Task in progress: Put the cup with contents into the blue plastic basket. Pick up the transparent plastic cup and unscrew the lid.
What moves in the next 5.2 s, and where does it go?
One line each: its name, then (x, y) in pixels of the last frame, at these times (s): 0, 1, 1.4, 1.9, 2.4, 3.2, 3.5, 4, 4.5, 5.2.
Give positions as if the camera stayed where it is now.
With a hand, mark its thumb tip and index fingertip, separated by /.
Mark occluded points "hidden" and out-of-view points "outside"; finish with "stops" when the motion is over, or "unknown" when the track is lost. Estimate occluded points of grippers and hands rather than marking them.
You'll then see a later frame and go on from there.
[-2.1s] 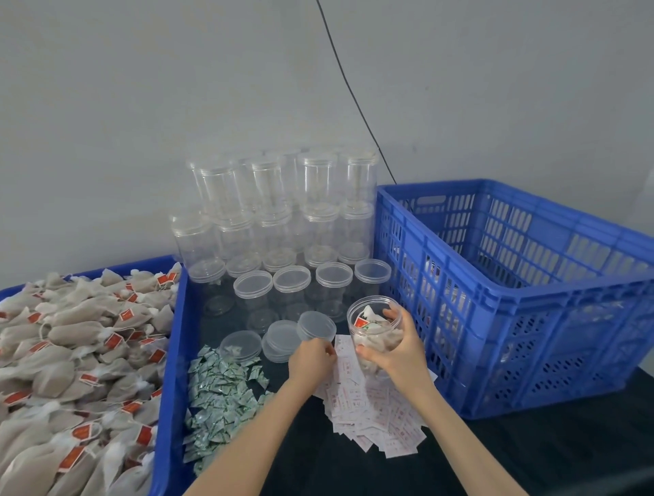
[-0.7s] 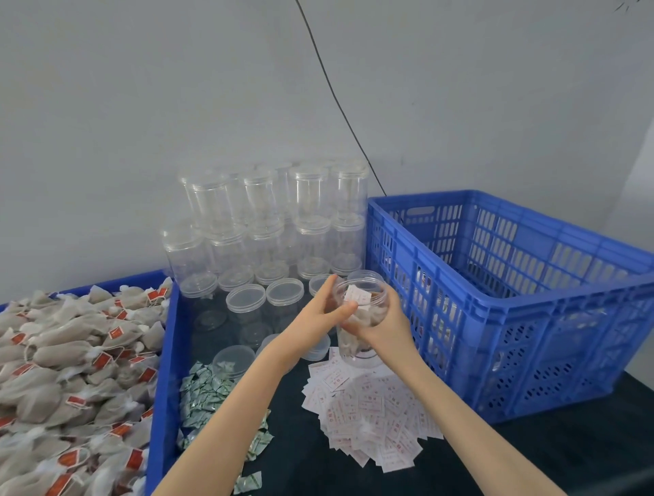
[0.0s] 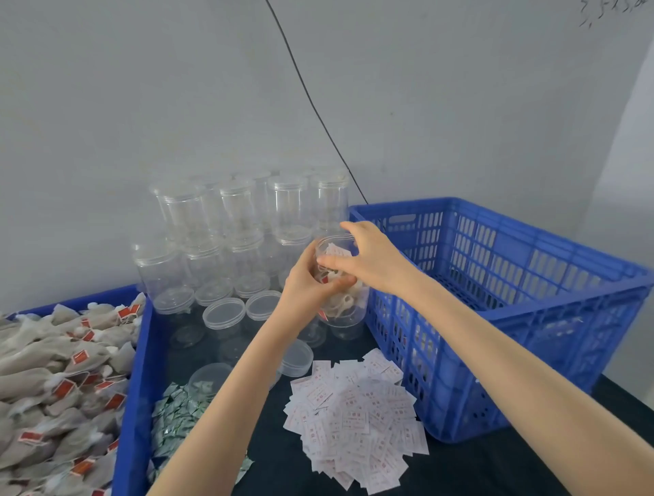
clear plastic cup: (340, 282) (485, 287) (490, 317) hidden hidden hidden hidden hidden hidden hidden
clear plastic cup: (229, 333) (229, 333) (229, 333) (229, 333) (229, 333) (229, 336) (215, 311) (240, 345) (247, 338) (254, 349)
clear plastic lid: (224, 313) (224, 313) (224, 313) (224, 313) (224, 313) (225, 312) (209, 285) (233, 308) (237, 309) (247, 315)
left hand: (353, 277)/(338, 240) (372, 265)/(383, 253) (372, 264)/(383, 253) (362, 269)/(374, 261) (308, 281)/(319, 273) (242, 325)/(215, 305) (229, 300)/(199, 275) (236, 323)/(232, 286) (266, 314)/(236, 305) (254, 326)/(237, 287)
right hand: (315, 259)/(338, 219) (460, 266)/(487, 266) (473, 326)/(490, 323) (454, 333)/(453, 332) (359, 248)/(354, 238) (260, 345)/(257, 338) (256, 348)/(259, 308) (230, 357)/(242, 307) (224, 352)/(250, 314) (238, 366)/(259, 318)

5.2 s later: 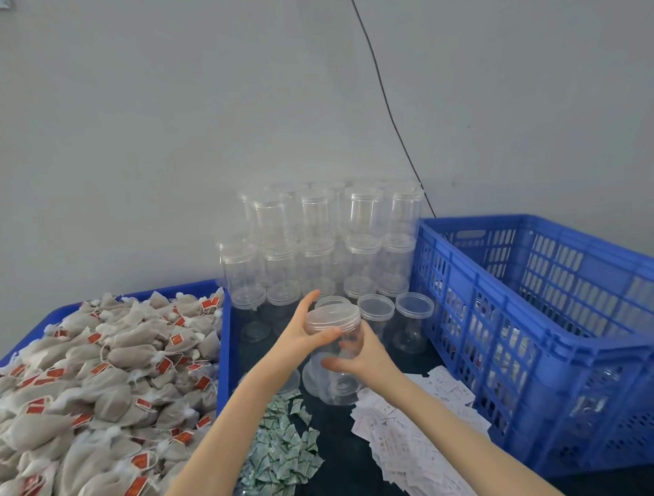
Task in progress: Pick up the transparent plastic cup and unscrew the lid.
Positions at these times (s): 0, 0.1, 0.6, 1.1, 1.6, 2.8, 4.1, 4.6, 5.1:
clear plastic cup: (336, 351) (336, 350) (333, 344) (327, 350) (320, 360) (330, 355) (318, 362) (356, 354) (344, 367)
clear plastic lid: (333, 317) (332, 317) (330, 310) (318, 326) (314, 326) (334, 310) (312, 326) (301, 335) (291, 360)
left hand: (339, 329)/(321, 290) (345, 327)/(321, 291) (326, 321)/(306, 290) (338, 332)/(301, 310) (330, 328)/(312, 305) (315, 312)/(303, 289) (328, 331)/(304, 303) (314, 340)/(293, 323) (298, 352)/(278, 347)
right hand: (321, 365)/(337, 322) (318, 364)/(337, 322) (315, 353)/(337, 317) (301, 364)/(332, 326) (299, 372)/(314, 341) (325, 352)/(322, 328) (295, 376)/(320, 337) (332, 363)/(363, 325) (325, 388)/(349, 336)

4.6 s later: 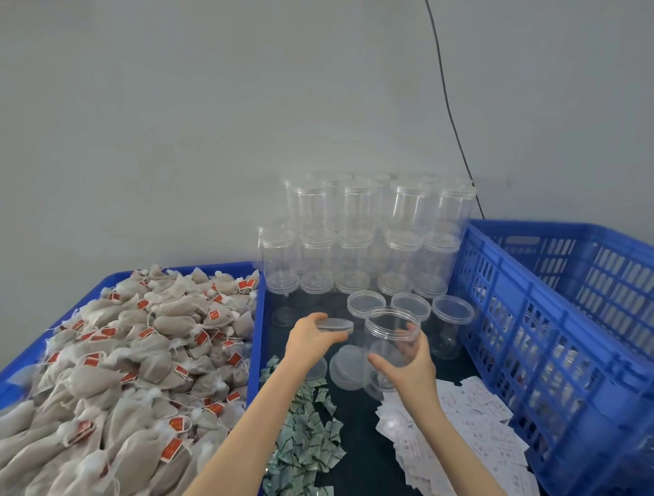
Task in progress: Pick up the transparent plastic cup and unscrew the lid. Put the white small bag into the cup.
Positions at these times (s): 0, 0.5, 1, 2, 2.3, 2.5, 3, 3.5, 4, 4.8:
clear plastic cup: (389, 352) (377, 363) (356, 363) (283, 364) (277, 361) (275, 360) (275, 362) stops
clear plastic lid: (334, 325) (320, 349) hidden hidden hidden hidden hidden hidden hidden hidden
white tea bag with red tag: hidden hidden hidden (176, 311) (184, 295) (223, 302) (281, 377) stops
white tea bag with red tag: hidden hidden hidden hidden hidden hidden hidden hidden (239, 322) (258, 294)
left hand: (346, 332)/(326, 313) (328, 342)/(308, 334) (328, 357)/(310, 336) (182, 332)/(185, 323) (192, 300)/(190, 302) (215, 284)/(207, 277) (264, 322)/(277, 311) (248, 344)/(252, 320) (238, 327)/(245, 334) (248, 291)/(245, 277)
right hand: (364, 357)/(399, 323) (356, 381)/(384, 332) (334, 383)/(362, 329) (260, 394)/(289, 334) (255, 392)/(282, 332) (254, 390)/(282, 331) (254, 392)/(281, 330) (258, 395)/(283, 336) stops

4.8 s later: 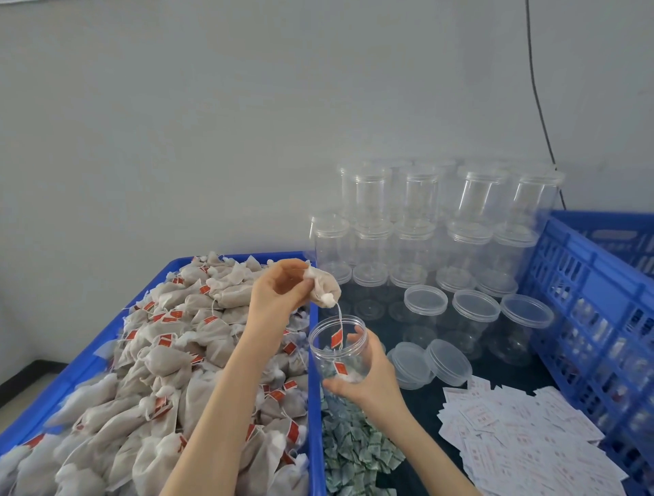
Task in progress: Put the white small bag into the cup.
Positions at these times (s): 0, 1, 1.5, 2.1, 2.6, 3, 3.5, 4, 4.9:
white tea bag with red tag: (322, 285) (349, 363) (349, 364) (345, 366) hidden hidden hidden hidden hidden
white tea bag with red tag: hidden hidden (269, 312) (288, 291) (350, 331) (360, 348) (358, 349) (358, 351) (350, 352)
white tea bag with red tag: hidden hidden hidden hidden hidden hidden hidden (272, 313) (315, 295)
left hand: (311, 282)/(310, 267) (267, 325)/(271, 319) (279, 324)/(275, 322) (298, 295)/(289, 296) (352, 338)/(353, 323) (293, 339)/(302, 336) (294, 338)/(297, 329) (285, 335)/(286, 330) (317, 293)/(309, 285)
right hand: (320, 387)/(344, 328) (330, 383)/(353, 329) (331, 387)/(353, 332) (327, 392)/(350, 334) (326, 386)/(350, 328) (332, 385)/(359, 329) (331, 387)/(358, 332) (332, 391)/(356, 336) (323, 394)/(347, 335)

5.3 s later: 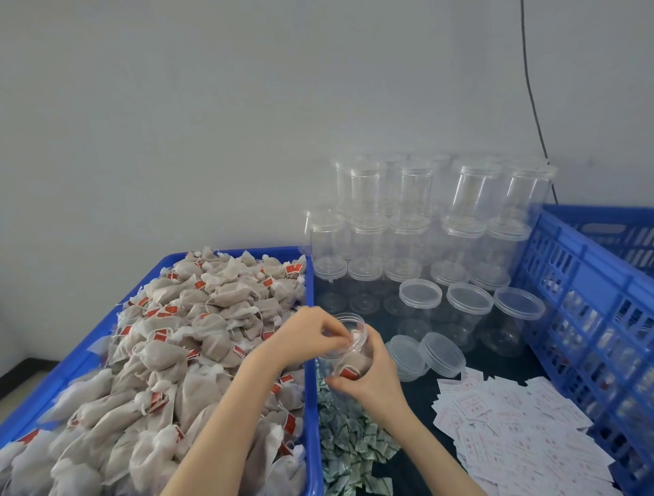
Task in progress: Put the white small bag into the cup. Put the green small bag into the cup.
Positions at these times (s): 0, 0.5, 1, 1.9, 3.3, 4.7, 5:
clear plastic cup: (344, 356) (350, 350) (349, 353) (355, 355) (419, 368) (422, 377) (418, 377)
white tea bag with red tag: (352, 364) (360, 360) (362, 363) (361, 374) hidden hidden hidden
white tea bag with red tag: hidden hidden (294, 314) (358, 338) (426, 351) (429, 360) (432, 363)
small green sachet: hidden hidden hidden hidden hidden (370, 326) (421, 351)
left hand: (347, 339)/(357, 339) (295, 364)/(298, 358) (288, 307)/(290, 305) (344, 318)/(355, 307) (330, 368)/(331, 369) (365, 326)/(371, 317) (418, 349)/(420, 349)
right hand: (322, 384)/(353, 323) (331, 378)/(356, 325) (329, 381)/(356, 326) (334, 384)/(357, 329) (395, 388)/(430, 335) (399, 397)/(433, 342) (393, 398)/(425, 346)

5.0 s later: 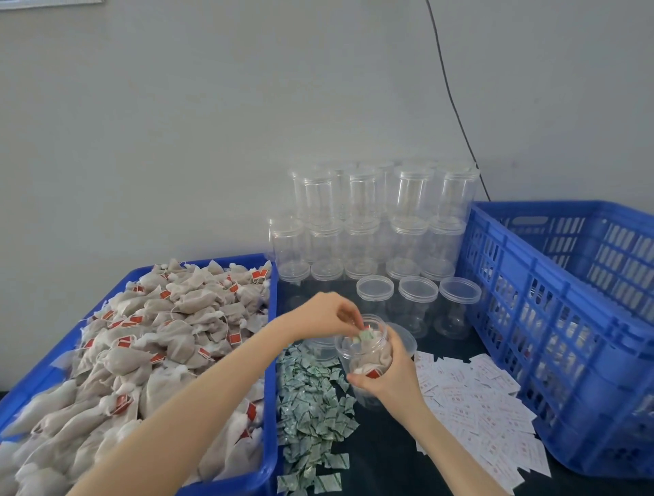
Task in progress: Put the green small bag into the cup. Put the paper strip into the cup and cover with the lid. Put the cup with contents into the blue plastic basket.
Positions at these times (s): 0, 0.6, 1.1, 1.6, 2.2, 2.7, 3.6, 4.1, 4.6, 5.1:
clear plastic cup: (366, 359) (426, 342) (455, 322) (459, 331) (465, 334) (453, 337) (438, 318) (503, 213) (639, 302) outside
white tea bag with red tag: (377, 346) (433, 329) (467, 311) (471, 320) (476, 325) hidden hidden hidden hidden hidden
small green sachet: (366, 335) (412, 341) (445, 325) (449, 333) (455, 338) hidden hidden hidden hidden hidden
white paper slip: hidden hidden hidden hidden (419, 307) (447, 339) (431, 297) hidden hidden hidden
left hand: (363, 334)/(365, 333) (411, 313)/(407, 316) (432, 382)/(430, 381) (430, 382)/(428, 383) (419, 288)/(420, 289) (452, 323)/(453, 331) (449, 327)/(439, 285) (472, 253)/(450, 222) (497, 267)/(516, 259) (518, 276)/(539, 269)
right hand: (345, 380)/(371, 331) (400, 360)/(431, 312) (431, 339)/(467, 290) (435, 349)/(471, 303) (440, 347)/(479, 305) (427, 358)/(458, 310) (414, 309)/(423, 271) (484, 185)/(504, 167) (609, 268)/outside (638, 321)/outside

